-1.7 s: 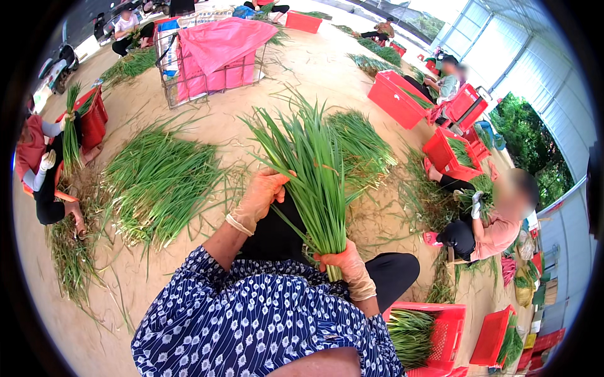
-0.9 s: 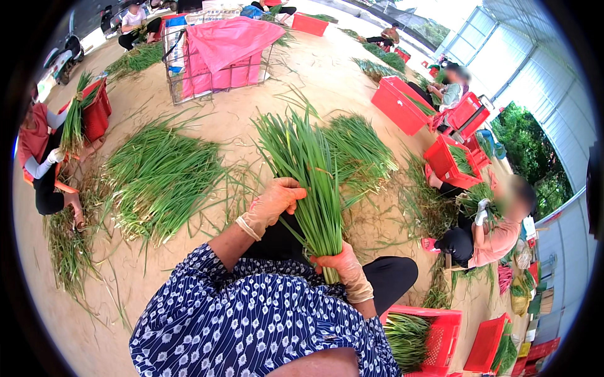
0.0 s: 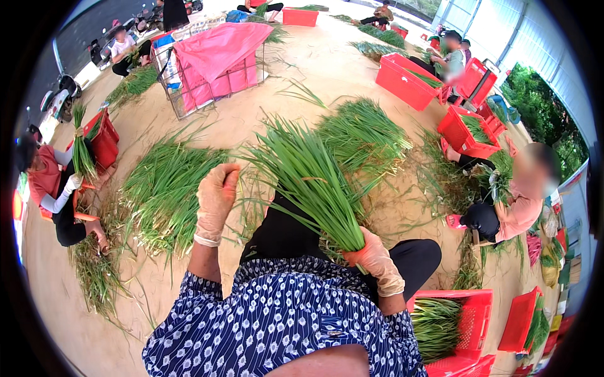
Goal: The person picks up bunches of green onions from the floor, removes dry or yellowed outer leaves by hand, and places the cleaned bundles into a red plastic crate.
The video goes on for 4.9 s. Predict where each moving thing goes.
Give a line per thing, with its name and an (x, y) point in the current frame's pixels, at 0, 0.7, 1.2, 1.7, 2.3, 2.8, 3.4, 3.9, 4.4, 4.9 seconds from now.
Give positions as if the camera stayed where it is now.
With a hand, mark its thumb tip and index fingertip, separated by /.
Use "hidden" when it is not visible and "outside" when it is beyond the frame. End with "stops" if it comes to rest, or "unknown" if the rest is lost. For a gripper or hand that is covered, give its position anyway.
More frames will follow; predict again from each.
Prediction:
bunch of green onions: (313, 191) (332, 201) (336, 206) (333, 207) (333, 205) (334, 207) (342, 211) (342, 195) (332, 200) (329, 193)
left hand: (239, 177)/(237, 170) (235, 171)/(234, 166) (285, 177)/(286, 175) (271, 148)/(273, 145) (265, 133)/(267, 135) (287, 177)/(286, 176) (310, 166)/(307, 164) (303, 164)/(304, 155) (296, 181)/(294, 172) (298, 172)/(295, 167)
right hand: (345, 254)/(345, 237) (384, 271)/(382, 253) (383, 277)/(381, 259) (382, 279)/(381, 257) (380, 279)/(382, 256) (380, 277)/(382, 253) (378, 276)/(383, 248) (364, 261)/(369, 235) (355, 247)/(359, 233) (341, 242)/(345, 228)

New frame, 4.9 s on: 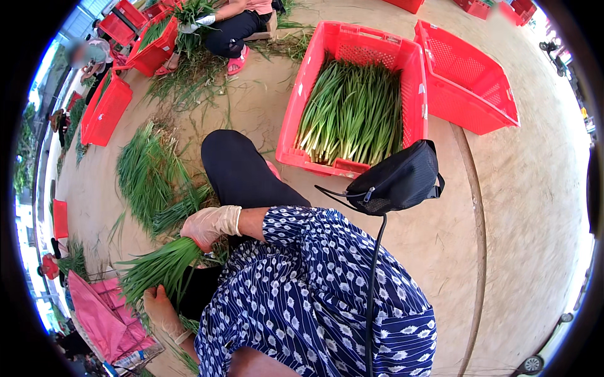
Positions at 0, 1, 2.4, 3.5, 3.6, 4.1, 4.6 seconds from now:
bunch of green onions: (168, 262) (160, 255) (119, 270) (136, 264) (142, 263) (170, 256) (168, 265)
left hand: (158, 288)/(156, 289) (137, 283)/(136, 284) (152, 284)/(153, 268) (153, 282)/(148, 273) (150, 293)/(146, 286) (163, 354)/(160, 351) (158, 283)/(157, 286)
right hand: (210, 251)/(197, 244) (197, 248)/(184, 240) (170, 265)/(158, 259) (204, 262)/(180, 256) (212, 254)/(188, 251) (229, 235)/(211, 237) (238, 240)/(219, 244)

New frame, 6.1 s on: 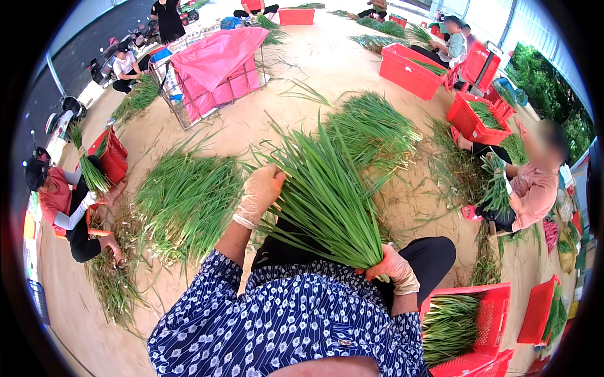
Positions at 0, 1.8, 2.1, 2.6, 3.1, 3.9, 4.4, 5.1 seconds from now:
bunch of green onions: (330, 205) (322, 203) (325, 205) (325, 206) (343, 186) (345, 191) (336, 198) (329, 200)
left hand: (282, 172)/(277, 172) (243, 146)/(252, 132) (250, 155)/(258, 145) (246, 162)/(250, 162) (209, 172)/(189, 150) (265, 170)/(271, 162) (282, 164)/(284, 161) (272, 168)/(269, 168)
right hand: (367, 277)/(358, 257) (366, 277)/(359, 251) (368, 279)/(361, 253) (366, 277)/(361, 253) (368, 266)/(364, 245) (368, 272)/(362, 250) (372, 287)/(362, 266) (366, 277)/(358, 254)

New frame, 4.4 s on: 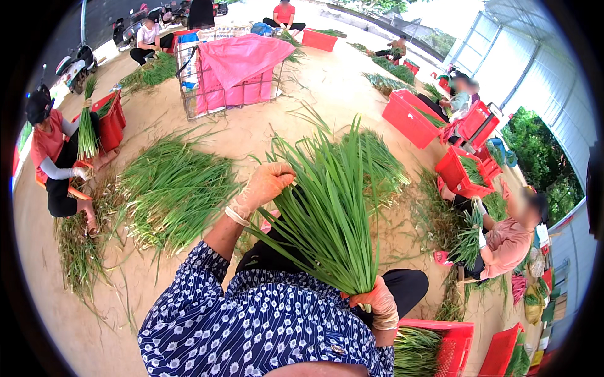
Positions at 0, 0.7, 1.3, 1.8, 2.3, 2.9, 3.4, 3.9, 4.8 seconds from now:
bunch of green onions: (334, 219) (325, 220) (327, 229) (324, 229) (329, 233) (328, 232) (324, 240) (320, 239) (384, 207)
left hand: (291, 177)/(293, 175) (277, 179)/(273, 178) (271, 188)/(275, 185) (251, 166)/(253, 158) (294, 188)/(296, 188) (295, 178)/(295, 179) (308, 159)/(308, 162) (305, 148)/(308, 150) (333, 235)/(338, 221)
right hand: (351, 305)/(346, 284) (347, 295)/(342, 274) (353, 304)/(349, 281) (353, 305)/(349, 282) (351, 307)/(348, 282) (350, 306)/(346, 283) (345, 302)/(343, 283) (341, 299)/(341, 278) (354, 260)/(363, 240)

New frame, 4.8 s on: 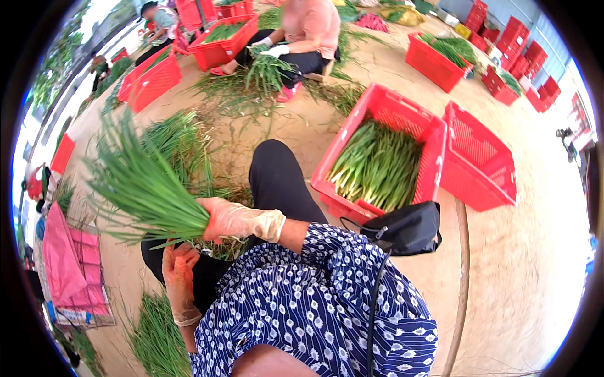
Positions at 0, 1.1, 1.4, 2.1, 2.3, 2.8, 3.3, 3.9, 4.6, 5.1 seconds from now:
bunch of green onions: (158, 193) (190, 177) (200, 168) (142, 197) (134, 213) (182, 247) stops
left hand: (177, 254)/(175, 235) (178, 192)/(184, 182) (188, 178)/(176, 163) (147, 198)/(150, 184) (138, 207)/(139, 192) (131, 271)/(132, 265) (123, 317)/(119, 313) (147, 307)/(146, 303) (130, 309)/(137, 306) (169, 311)/(165, 309)
right hand: (206, 239)/(190, 220) (186, 200)/(182, 180) (189, 191)/(188, 160) (173, 243)/(152, 203) (173, 255)/(155, 231) (229, 231)/(213, 222) (236, 223)/(225, 211) (232, 220)/(226, 209) stops

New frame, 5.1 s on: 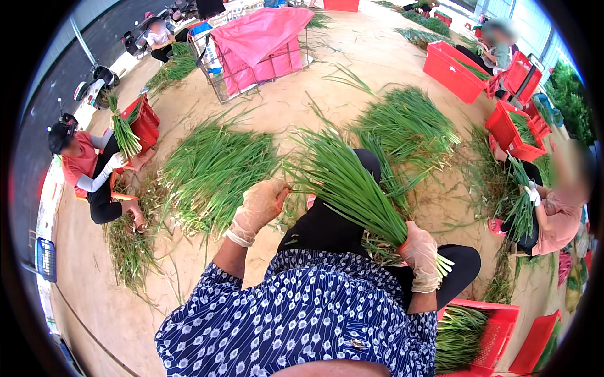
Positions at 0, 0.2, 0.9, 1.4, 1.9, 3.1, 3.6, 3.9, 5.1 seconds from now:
left hand: (288, 192)/(286, 186) (272, 173)/(277, 182) (281, 152)/(285, 140) (278, 165)/(275, 172) (286, 149)/(285, 152) (290, 129)/(295, 133) (318, 133)/(316, 135) (319, 150)/(319, 145) (290, 122)/(296, 126)

